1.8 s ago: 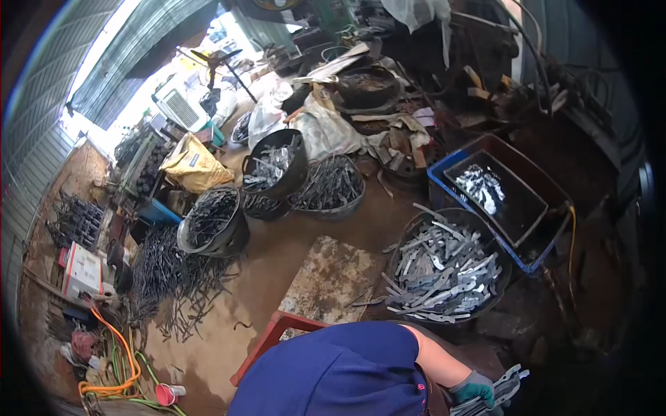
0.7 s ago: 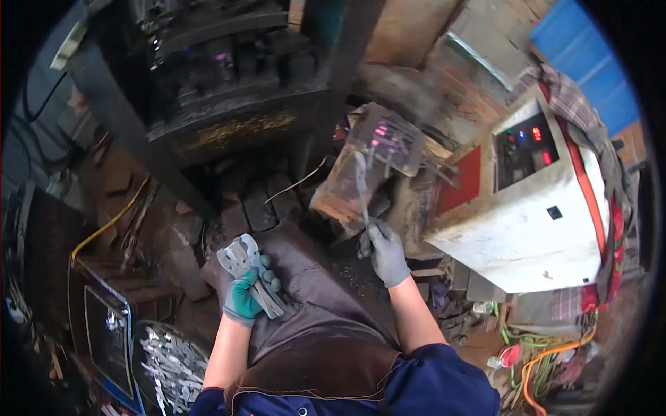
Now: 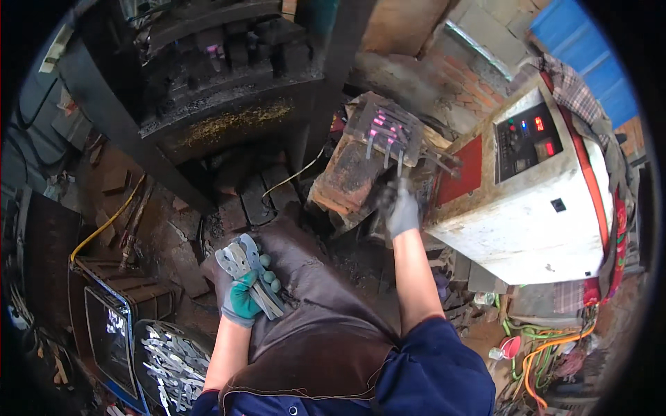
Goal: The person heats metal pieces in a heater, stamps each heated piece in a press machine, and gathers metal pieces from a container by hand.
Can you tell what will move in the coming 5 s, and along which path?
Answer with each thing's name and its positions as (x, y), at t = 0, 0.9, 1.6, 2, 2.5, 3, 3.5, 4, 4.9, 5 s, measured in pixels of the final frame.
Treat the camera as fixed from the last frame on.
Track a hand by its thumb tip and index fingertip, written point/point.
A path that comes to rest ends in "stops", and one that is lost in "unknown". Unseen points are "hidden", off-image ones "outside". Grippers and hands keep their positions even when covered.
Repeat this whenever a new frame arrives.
bunch of flat metal blanks: (247, 270) (263, 274) (254, 274) (255, 274) (252, 277) (245, 272) (240, 274) (245, 269) (241, 275) (248, 272)
flat metal blank: (214, 56) (72, 265) hidden hidden hidden hidden hidden hidden hidden hidden
flat metal blank: (371, 139) hidden (383, 143) (292, 85) (220, 56) hidden hidden hidden (225, 67) (229, 90)
flat metal blank: hidden hidden hidden hidden hidden (249, 266) (254, 266) (374, 175) hidden hidden
left hand: (252, 272)/(256, 252) (269, 275)/(283, 260) (260, 276)/(268, 255) (261, 278)/(272, 261) (257, 280)/(268, 260) (243, 269)/(259, 243) (238, 268)/(246, 243) (247, 269)/(251, 244) (244, 276)/(257, 245) (250, 272)/(263, 243)
right hand: (402, 179)/(391, 184) (130, 244)/(128, 226) (386, 151)/(373, 152) (309, 109)/(298, 124) (246, 58)/(228, 83) (277, 280)/(287, 268) (285, 287)/(284, 281) (374, 200)/(369, 199) (233, 76)/(226, 78) (245, 111)/(236, 118)

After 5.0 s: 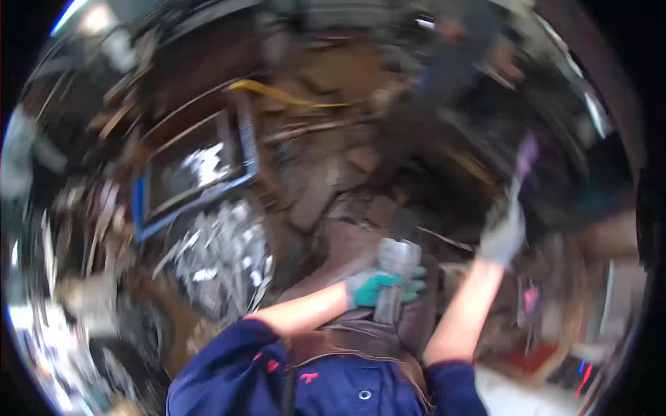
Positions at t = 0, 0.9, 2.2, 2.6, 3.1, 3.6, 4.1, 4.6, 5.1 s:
flat metal blank: (527, 300) (521, 302) hidden hidden hidden (530, 146) hidden hidden hidden
flat metal blank: (531, 313) (531, 313) (531, 313) (531, 313) (531, 313) (531, 313) (531, 313) (520, 317) (535, 151)
flat metal blank: hidden hidden hidden (511, 314) (527, 299) stops
left hand: (401, 278)/(422, 269) (394, 278)/(408, 266) (399, 266)/(417, 259) (397, 271)/(411, 253) (396, 272)/(407, 252) (401, 277)/(420, 264) (397, 271)/(412, 255) (396, 277)/(408, 258) (398, 276)/(413, 260)
right hand: (514, 193)/(503, 189) (514, 310)/(515, 302) (399, 308)/(397, 304) (488, 327)/(484, 321) (508, 301)/(503, 297) (522, 161)/(513, 152) (478, 250)/(467, 243) (509, 324)/(498, 320) (536, 156)/(520, 162)

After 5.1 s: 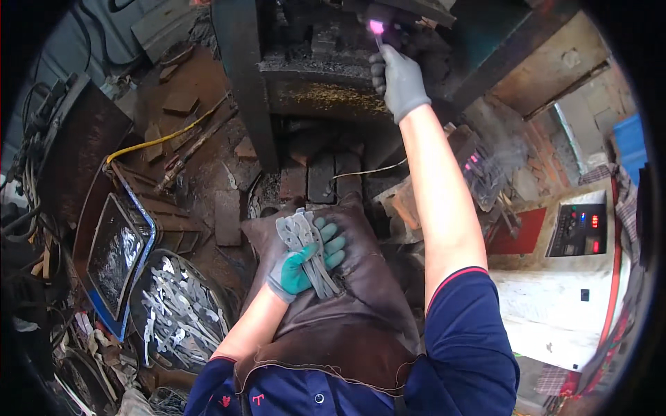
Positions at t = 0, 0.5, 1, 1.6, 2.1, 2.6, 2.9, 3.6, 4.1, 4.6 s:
bunch of flat metal blanks: (306, 250) (303, 243) (300, 247) (307, 246) (304, 246) (299, 247) (301, 248) (300, 249) (294, 243) (299, 248)
flat metal blank: (379, 37) hidden hidden hidden (363, 51) hidden hidden hidden hidden hidden
flat metal blank: (466, 171) (466, 171) (466, 171) (466, 171) (466, 171) (466, 171) (457, 185) (362, 30) stops
flat metal blank: hidden hidden (442, 211) (479, 194) stops
flat metal blank: hidden hidden hidden hidden hidden hidden hidden hidden (305, 244) (327, 234)
left hand: (312, 246)/(321, 219) (301, 231)/(320, 212) (296, 235)/(310, 216) (303, 239)/(316, 215) (302, 238)/(319, 219) (300, 239)/(313, 218) (302, 239)/(316, 218) (302, 237)/(314, 216) (292, 232)/(309, 210) (301, 240)/(317, 222)
right hand: (385, 42)/(372, 59) (366, 207)/(360, 220) (436, 243)/(426, 239) (462, 187)/(449, 188) (367, 87)/(348, 100) (447, 173)/(432, 173) (451, 199)/(442, 196) (397, 88)/(370, 100) (320, 271)/(322, 279) (353, 248)/(346, 256)

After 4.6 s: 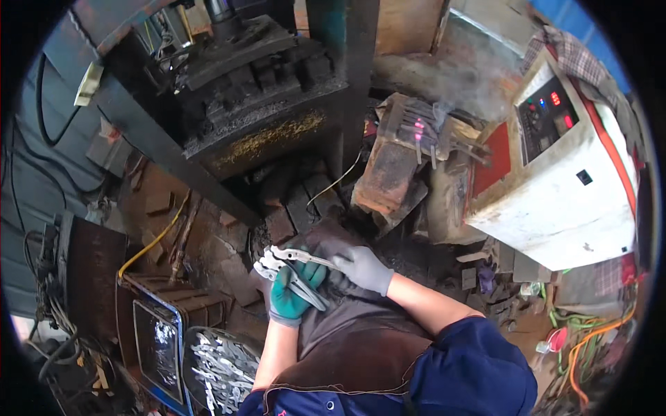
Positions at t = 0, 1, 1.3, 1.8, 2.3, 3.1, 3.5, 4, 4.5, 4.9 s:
flat metal blank: (242, 79) (242, 79) (242, 79) (252, 105) hidden hidden hidden hidden hidden hidden
flat metal blank: (418, 145) (418, 145) (418, 145) (418, 145) (418, 145) (413, 150) (280, 96) (242, 79) stops
flat metal blank: (303, 257) (402, 153) (398, 143) stops
right hand: (332, 259)/(332, 268) (401, 171)/(398, 164) (388, 154)/(380, 159) (265, 147)/(254, 138) (360, 178)/(351, 180) (421, 160)/(412, 165) (315, 111)/(313, 131) (278, 86)/(272, 111) (314, 283)/(325, 275) (390, 209)/(387, 212)

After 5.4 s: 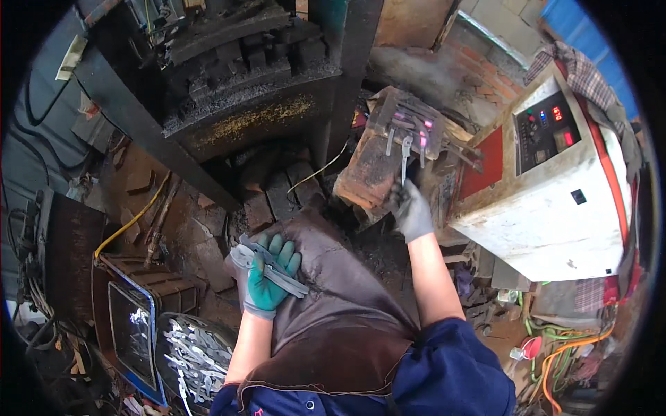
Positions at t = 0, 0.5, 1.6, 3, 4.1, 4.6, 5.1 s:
flat metal blank: (423, 148) (423, 148) (423, 148) (423, 148) (423, 148) (423, 148) (226, 60)
flat metal blank: (405, 159) (407, 141) stops
flat metal blank: hidden hidden hidden hidden (423, 167) (420, 154) (420, 149)
left hand: (259, 255)/(267, 236) (262, 257)/(269, 240) (251, 260)/(268, 237) (259, 259)/(273, 236) (275, 258)/(281, 241) (271, 259)/(277, 241) (279, 260)/(287, 241)
right hand: (406, 179)/(400, 177) (391, 153)/(384, 158) (390, 179)/(383, 186) (272, 82)/(264, 103) (431, 200)/(428, 193) (422, 168)/(415, 167) (239, 58)/(230, 77)

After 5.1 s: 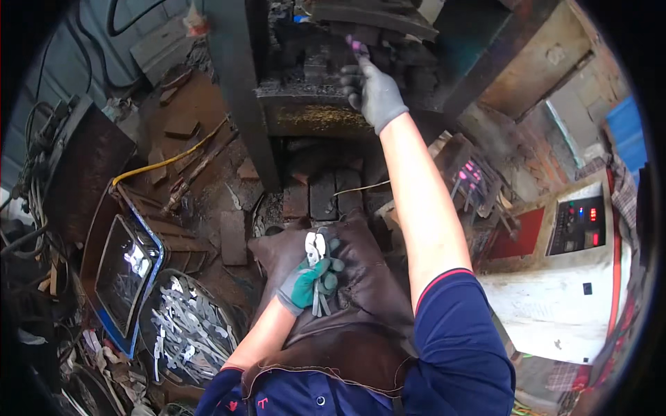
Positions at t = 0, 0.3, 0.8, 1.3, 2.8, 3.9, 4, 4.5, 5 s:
bunch of flat metal blanks: (316, 268) (329, 263) (306, 270) (315, 271) (314, 264) (322, 264) (320, 262) (331, 261) (320, 265)
flat metal blank: (359, 54) (254, 111) hidden hidden hidden hidden hidden hidden hidden
flat metal blank: (459, 181) (457, 182) (453, 183) (401, 107) hidden (355, 55) (355, 55) (111, 224) hidden
flat metal blank: hidden hidden hidden hidden (384, 220) (457, 185) stops
left hand: (323, 261)/(334, 245) (334, 253)/(344, 249) (312, 263)/(322, 247) (322, 263)/(331, 245) (311, 248)/(323, 241) (326, 254)/(335, 245) (324, 254)/(332, 243) (340, 256)/(351, 244) (326, 255)/(335, 245)
right hand: (361, 57)/(345, 70) (271, 162)/(268, 171) (445, 196)/(433, 193) (412, 138)/(397, 151) (425, 240)/(412, 235) (409, 117)/(393, 121) (368, 68)/(351, 75) (226, 181)/(226, 150) (473, 203)/(459, 198)

